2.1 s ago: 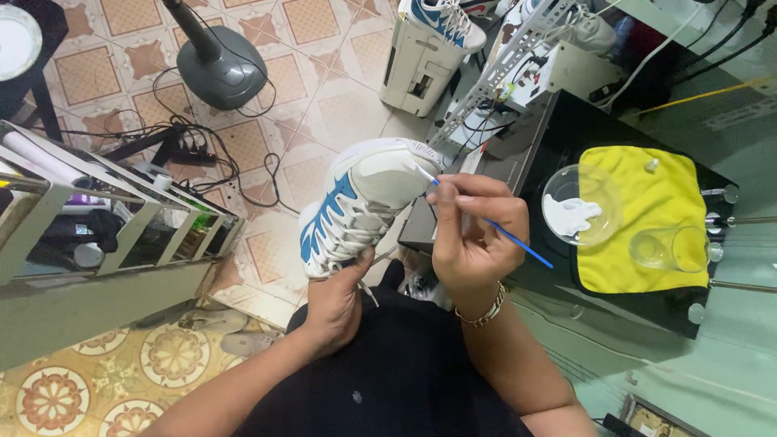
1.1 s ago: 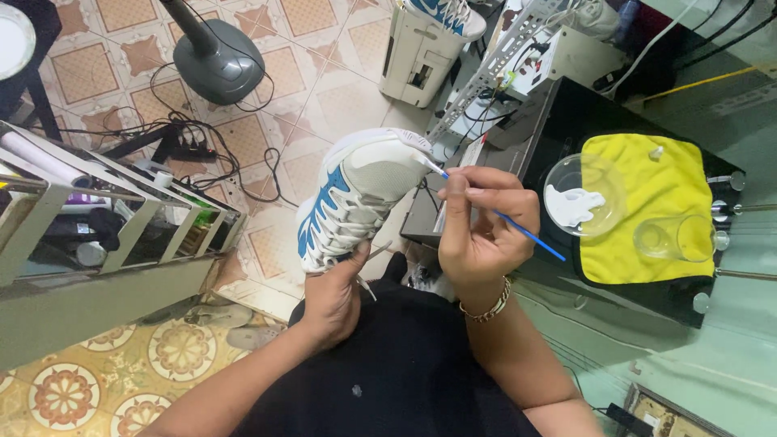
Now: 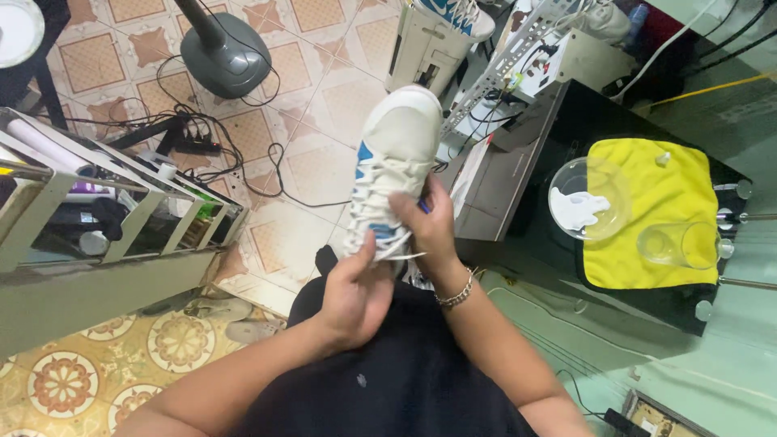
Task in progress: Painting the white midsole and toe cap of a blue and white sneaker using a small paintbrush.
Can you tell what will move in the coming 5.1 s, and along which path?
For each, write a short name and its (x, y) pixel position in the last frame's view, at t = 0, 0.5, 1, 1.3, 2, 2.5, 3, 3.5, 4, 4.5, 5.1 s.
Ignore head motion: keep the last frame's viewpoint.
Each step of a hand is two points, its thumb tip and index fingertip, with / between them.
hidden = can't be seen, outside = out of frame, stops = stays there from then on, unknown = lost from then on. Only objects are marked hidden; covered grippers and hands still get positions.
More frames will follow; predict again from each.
blue and white sneaker: (391, 180) (389, 247) (415, 264) (424, 274) (426, 276) (419, 242) (453, 260) (456, 265) (445, 274) (446, 283) (447, 287)
small blue paintbrush: (425, 206) (431, 251) (577, 276) (579, 224) (593, 230) (655, 262) (616, 258) (647, 286) (618, 279) (625, 302) (640, 319)
left hand: (370, 239)/(385, 217) (370, 225)/(324, 154) (422, 256)/(418, 196) (433, 271)/(433, 210) (432, 273)/(432, 215) (409, 247)/(423, 186) (464, 256)/(474, 230) (460, 281)/(471, 234) (446, 299)/(460, 231) (444, 308)/(462, 235) (448, 317)/(462, 239)
right hand: (396, 196)/(404, 158) (402, 244)/(386, 216) (518, 255)/(576, 223) (481, 221)/(504, 211) (464, 251)/(496, 225) (706, 300)/(663, 257) (598, 242)/(612, 245) (649, 274)/(669, 289) (593, 253)/(623, 274) (600, 272)/(637, 290) (601, 282)/(648, 301)

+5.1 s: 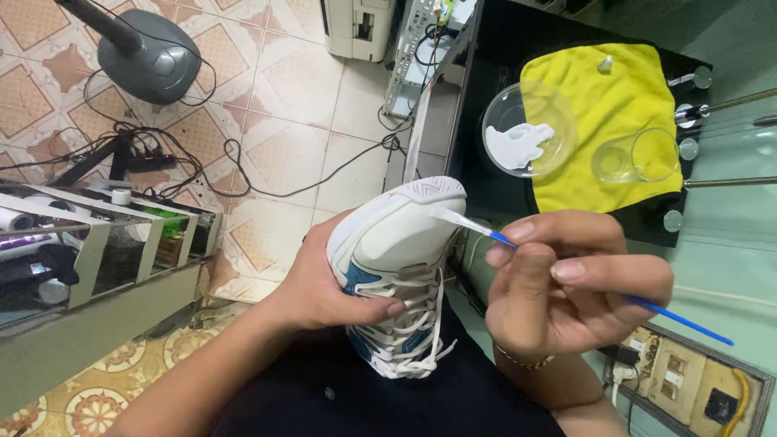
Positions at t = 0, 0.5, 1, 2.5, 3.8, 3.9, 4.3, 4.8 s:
blue and white sneaker: (392, 274) (392, 273) (392, 273) (374, 264) (381, 253) stops
small blue paintbrush: (580, 277) (580, 287) (559, 300) (537, 232) (542, 237) (555, 239) (535, 255) (530, 249)
left hand: (395, 308)/(403, 216) (392, 308)/(403, 215) (393, 305)/(402, 214) (372, 291)/(385, 208) (389, 282)/(384, 204) (390, 283)/(382, 200) (394, 284)/(383, 193) (394, 282)/(381, 192)
right hand: (533, 243)/(587, 254) (525, 246)/(584, 264) (487, 248)/(550, 263) (508, 206)/(550, 217) (495, 210)/(539, 222) (502, 207)/(549, 221) (484, 223)/(530, 235) (477, 217)/(521, 228)

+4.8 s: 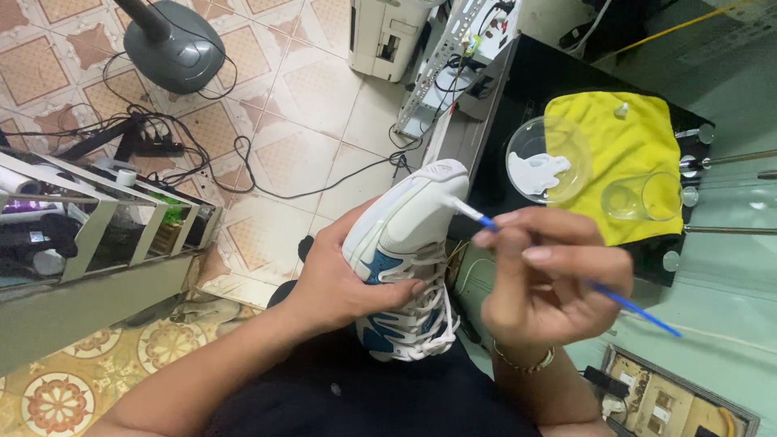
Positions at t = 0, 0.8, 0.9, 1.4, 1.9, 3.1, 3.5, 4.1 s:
blue and white sneaker: (404, 259) (369, 258) (374, 259) (384, 259) (391, 262) (400, 276) stops
small blue paintbrush: (560, 266) (608, 222) (599, 220) (600, 221) (634, 233) (569, 261) stops
left hand: (415, 288)/(408, 201) (352, 246)/(401, 218) (359, 237)/(409, 221) (374, 232)/(413, 217) (378, 235)/(411, 213) (391, 267)/(419, 223) stops
right hand: (511, 232)/(553, 245) (584, 201)/(603, 211) (573, 198)/(590, 208) (574, 198)/(590, 207) (624, 210)/(633, 228) (530, 225)/(573, 243) stops

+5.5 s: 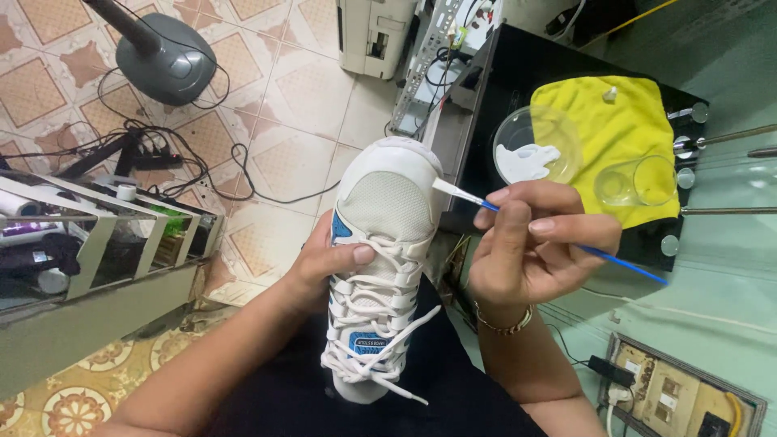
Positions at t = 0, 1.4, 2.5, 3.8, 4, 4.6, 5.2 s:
blue and white sneaker: (380, 267) (381, 274) (382, 274) (389, 284) (397, 297) stops
small blue paintbrush: (550, 232) (553, 233) (566, 245) (617, 279) (626, 249) (558, 207) (539, 201)
left hand: (364, 255)/(400, 217) (364, 263)/(398, 212) (368, 264)/(400, 215) (379, 283)/(398, 214) (391, 300)/(405, 223) (403, 312)/(412, 229) (406, 306)/(412, 228)
right hand: (512, 202)/(549, 219) (508, 196)/(552, 217) (514, 207)/(558, 222) (572, 238)/(619, 256) (593, 237)/(639, 241) (484, 210)/(511, 204) (491, 203)/(496, 198)

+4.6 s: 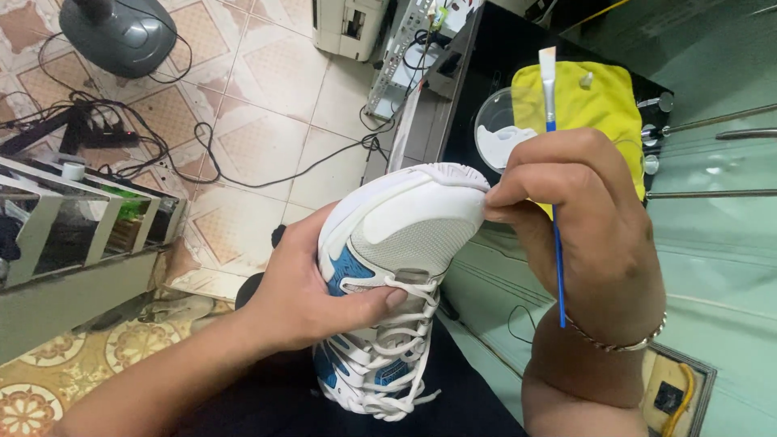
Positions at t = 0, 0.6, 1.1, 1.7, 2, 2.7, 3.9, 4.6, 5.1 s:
blue and white sneaker: (391, 286) (390, 281) (381, 277) (383, 279) (383, 278) (374, 263) stops
small blue paintbrush: (555, 188) (535, 182) (606, 180) (542, 190) (548, 189) (576, 209) (563, 222) (574, 223) (553, 228)
left hand: (393, 298)/(401, 213) (395, 291)/(400, 212) (386, 283)/(388, 207) (387, 287)/(392, 207) (387, 287)/(393, 206) (373, 254)/(383, 201) (374, 257)/(384, 198) (370, 260)/(385, 197) (368, 257)/(382, 203)
right hand: (478, 192)/(508, 184) (486, 185)/(493, 178) (547, 172)/(562, 180) (479, 187)/(475, 192) (485, 193)/(486, 194) (554, 187)/(583, 197) (527, 195)/(575, 203) (534, 192)/(577, 208) (526, 205)/(569, 218)

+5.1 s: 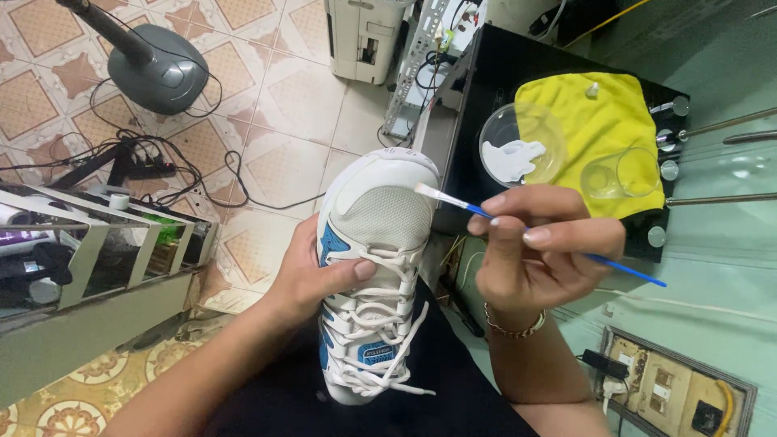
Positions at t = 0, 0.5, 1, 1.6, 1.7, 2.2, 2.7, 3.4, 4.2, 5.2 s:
blue and white sneaker: (371, 274) (370, 270) (330, 252) (356, 263) (352, 258) (359, 278) (364, 287) (368, 291) stops
small blue paintbrush: (540, 235) (553, 242) (614, 197) (573, 196) (570, 196) (584, 228) (547, 213) (566, 228) (583, 236) (575, 239)
left hand: (366, 269)/(382, 216) (362, 261)/(384, 212) (303, 204)/(367, 210) (312, 218)/(392, 239) (319, 213)/(390, 232) (345, 222)/(402, 255) (350, 232)/(407, 267) (354, 238)/(405, 268) (359, 245)/(412, 270) (357, 248)/(411, 275)
right hand: (512, 213)/(557, 225) (518, 213)/(554, 227) (599, 181)/(619, 190) (542, 181)/(563, 185) (540, 182)/(561, 186) (570, 210)/(591, 222) (521, 202)/(551, 208) (529, 213)/(566, 225) (549, 213)/(584, 226) (546, 218)/(576, 234)

